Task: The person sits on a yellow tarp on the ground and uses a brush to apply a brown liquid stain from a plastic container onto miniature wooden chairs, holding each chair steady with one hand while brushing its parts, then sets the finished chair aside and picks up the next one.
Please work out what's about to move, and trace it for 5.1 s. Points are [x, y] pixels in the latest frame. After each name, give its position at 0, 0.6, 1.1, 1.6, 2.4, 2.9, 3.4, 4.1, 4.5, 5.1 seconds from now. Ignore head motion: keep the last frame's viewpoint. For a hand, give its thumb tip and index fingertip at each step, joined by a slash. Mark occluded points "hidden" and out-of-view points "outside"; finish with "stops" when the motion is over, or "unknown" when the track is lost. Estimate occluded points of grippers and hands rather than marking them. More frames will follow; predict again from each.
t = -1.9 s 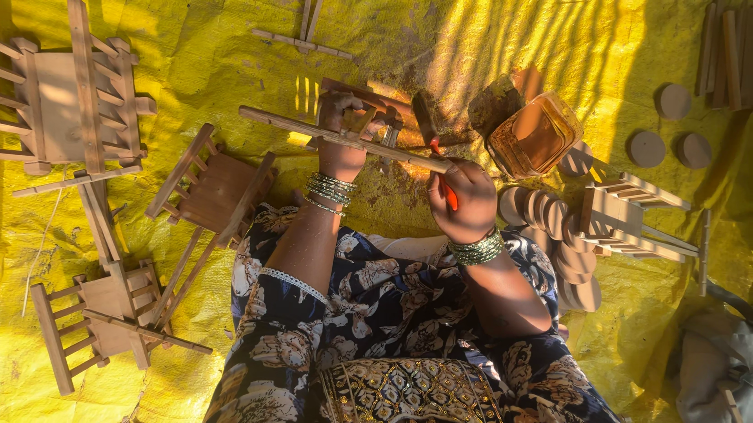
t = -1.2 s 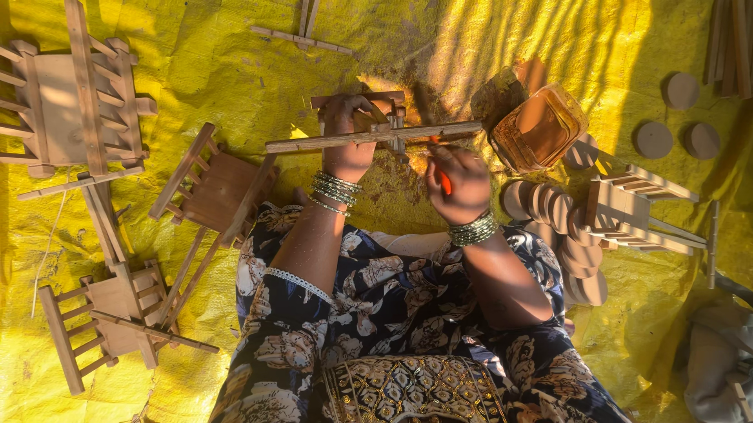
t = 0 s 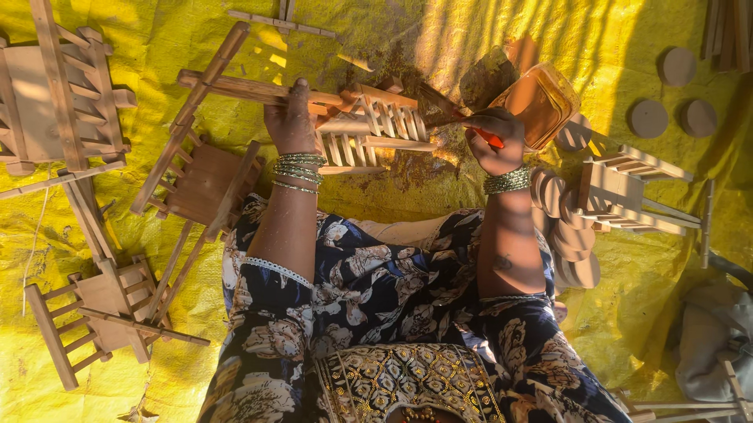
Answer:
miniature wooden cart with slatted sides: [347, 118] [346, 117] [346, 119] [350, 110] [342, 97] [331, 93] [324, 92] [338, 99] stops
orange-handled paintbrush: [467, 123] [451, 125] [442, 122] [458, 128] [421, 135] [411, 164] [411, 149] [430, 124] [408, 142] [431, 112]
left hand: [301, 85]/[293, 86] [300, 85]/[288, 83] [302, 88]/[289, 86] [345, 109]/[328, 107] [306, 93]/[297, 71] [276, 107]/[271, 90] [274, 106]/[266, 93] [284, 105]/[284, 92] stops
right hand: [471, 130]/[465, 119] [448, 134]/[452, 125] [444, 131]/[442, 122] [475, 123]/[469, 124] [423, 149]/[422, 139] [419, 180]/[411, 169] [424, 172]/[412, 157] [432, 131]/[433, 130] [418, 161]/[408, 148] [435, 126]/[435, 119]

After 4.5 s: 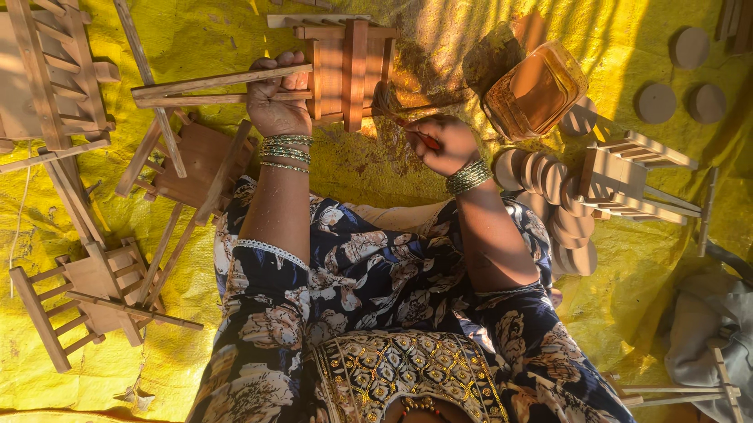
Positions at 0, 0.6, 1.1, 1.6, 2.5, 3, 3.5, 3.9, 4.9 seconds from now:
miniature wooden cart with slatted sides: [329, 73] [329, 73] [335, 68] [350, 74] [336, 81] [330, 71] [317, 75] [319, 72] [322, 78]
orange-handled paintbrush: [406, 123] [432, 92] [389, 133] [389, 128] [423, 106] [410, 112] [451, 96] [410, 98] [443, 91]
left hand: [273, 74]/[270, 64] [274, 75]/[274, 64] [286, 78]/[281, 63] [302, 80]/[302, 63] [302, 87]/[281, 71] [288, 70]/[258, 63] [283, 87]/[255, 67] [284, 85]/[266, 75] [280, 86]/[281, 86]
right hand: [416, 144]/[405, 130] [435, 108]/[435, 100] [403, 148]/[401, 139] [402, 155]/[402, 141] [439, 111]/[432, 110] [417, 121]/[415, 112] [461, 92]/[455, 91] [429, 110]/[422, 105] [447, 98]/[443, 94]

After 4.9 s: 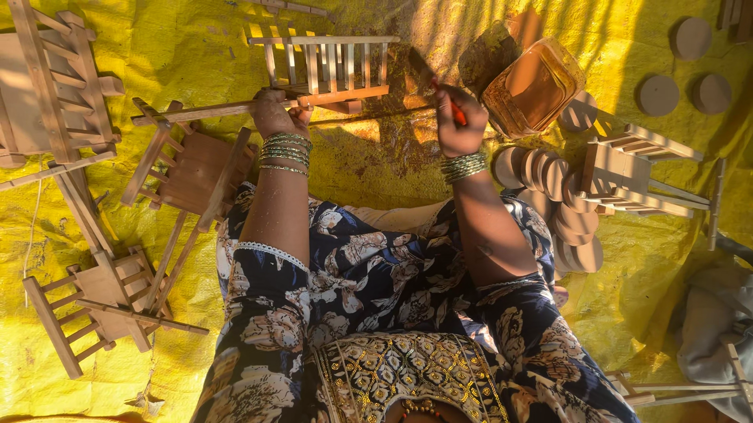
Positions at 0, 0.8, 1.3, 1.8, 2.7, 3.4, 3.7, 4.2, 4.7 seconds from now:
miniature wooden cart with slatted sides: [318, 80] [331, 82] [325, 77] [314, 90] [329, 161] [344, 107] [344, 106] [345, 106] [354, 101]
orange-handled paintbrush: [438, 87] [412, 108] [416, 105] [438, 119] [573, 292] [517, 114] [536, 115] [546, 122] [577, 119]
left hand: [277, 89]/[278, 90] [300, 87]/[278, 77] [301, 81]/[279, 74] [292, 85]/[264, 69] [305, 158]/[270, 151] [336, 103]/[338, 79] [319, 83]/[313, 70] [277, 81]/[311, 80] [323, 69]/[332, 69]
right hand: [441, 94]/[438, 90] [413, 109]/[414, 105] [414, 110]/[412, 100] [438, 131]/[441, 120] [594, 314]/[587, 294] [520, 108]/[525, 114] [533, 110]/[536, 114] [575, 117]/[562, 120] [602, 141]/[584, 142]

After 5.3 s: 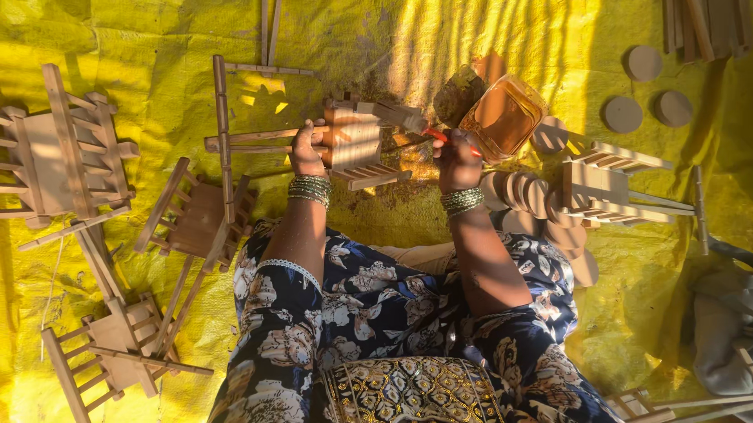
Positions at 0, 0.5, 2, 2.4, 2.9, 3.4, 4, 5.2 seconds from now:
orange-handled paintbrush: [433, 132] [404, 144] [426, 133] [411, 144] [444, 146] [445, 136] [433, 154] [406, 152]
left hand: [307, 115]/[322, 115] [302, 118]/[317, 117] [308, 110]/[316, 107] [297, 112]/[313, 110] [299, 117]/[310, 119] [324, 112]/[324, 107] [304, 111]/[305, 109] [325, 111]/[312, 113]
right hand: [461, 126]/[451, 130] [419, 153]/[415, 152] [429, 136]/[428, 125] [428, 163]/[425, 147] [473, 124]/[462, 136] [467, 132]/[458, 133] [448, 157]/[443, 150] [426, 166]/[421, 157]

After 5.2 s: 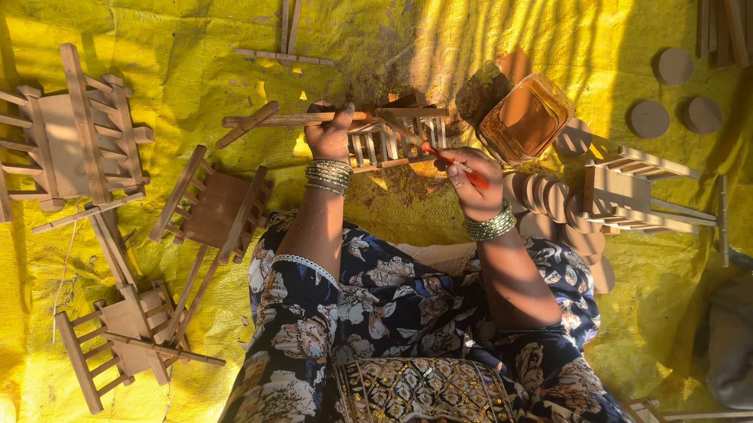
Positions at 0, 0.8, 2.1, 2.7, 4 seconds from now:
orange-handled paintbrush: [433, 150] [447, 179] [474, 173] [461, 165] [478, 150]
left hand: [348, 105]/[334, 105] [364, 105]/[348, 108] [342, 96]/[350, 82] [376, 115]/[361, 106] [359, 112]/[342, 110]
right hand: [454, 166]/[448, 156] [464, 189]/[455, 179] [482, 169]/[484, 170] [470, 173]/[472, 173] [495, 153]/[485, 155]

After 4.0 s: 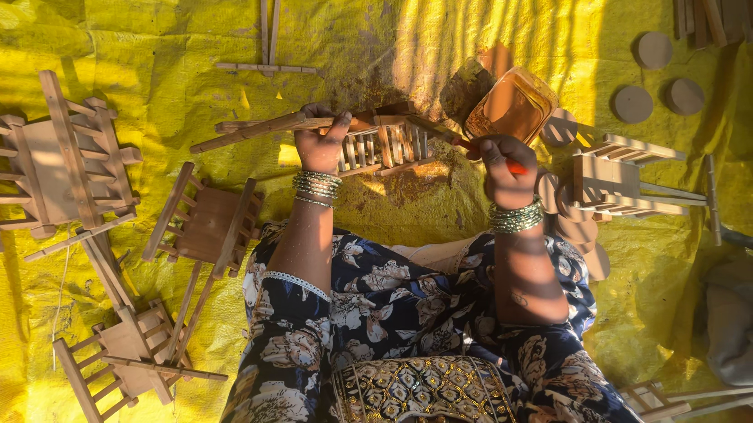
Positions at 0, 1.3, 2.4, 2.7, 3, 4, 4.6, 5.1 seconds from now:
orange-handled paintbrush: [467, 146] [446, 166] [434, 168] [439, 158] [455, 139] [440, 155] [445, 148] [451, 152]
right hand: [484, 147]/[475, 150] [456, 159]/[453, 170] [434, 175]/[433, 160] [448, 171]/[446, 157] [458, 156]/[459, 142] [452, 165]/[449, 154] [452, 168]/[450, 154] [457, 174]/[455, 157]

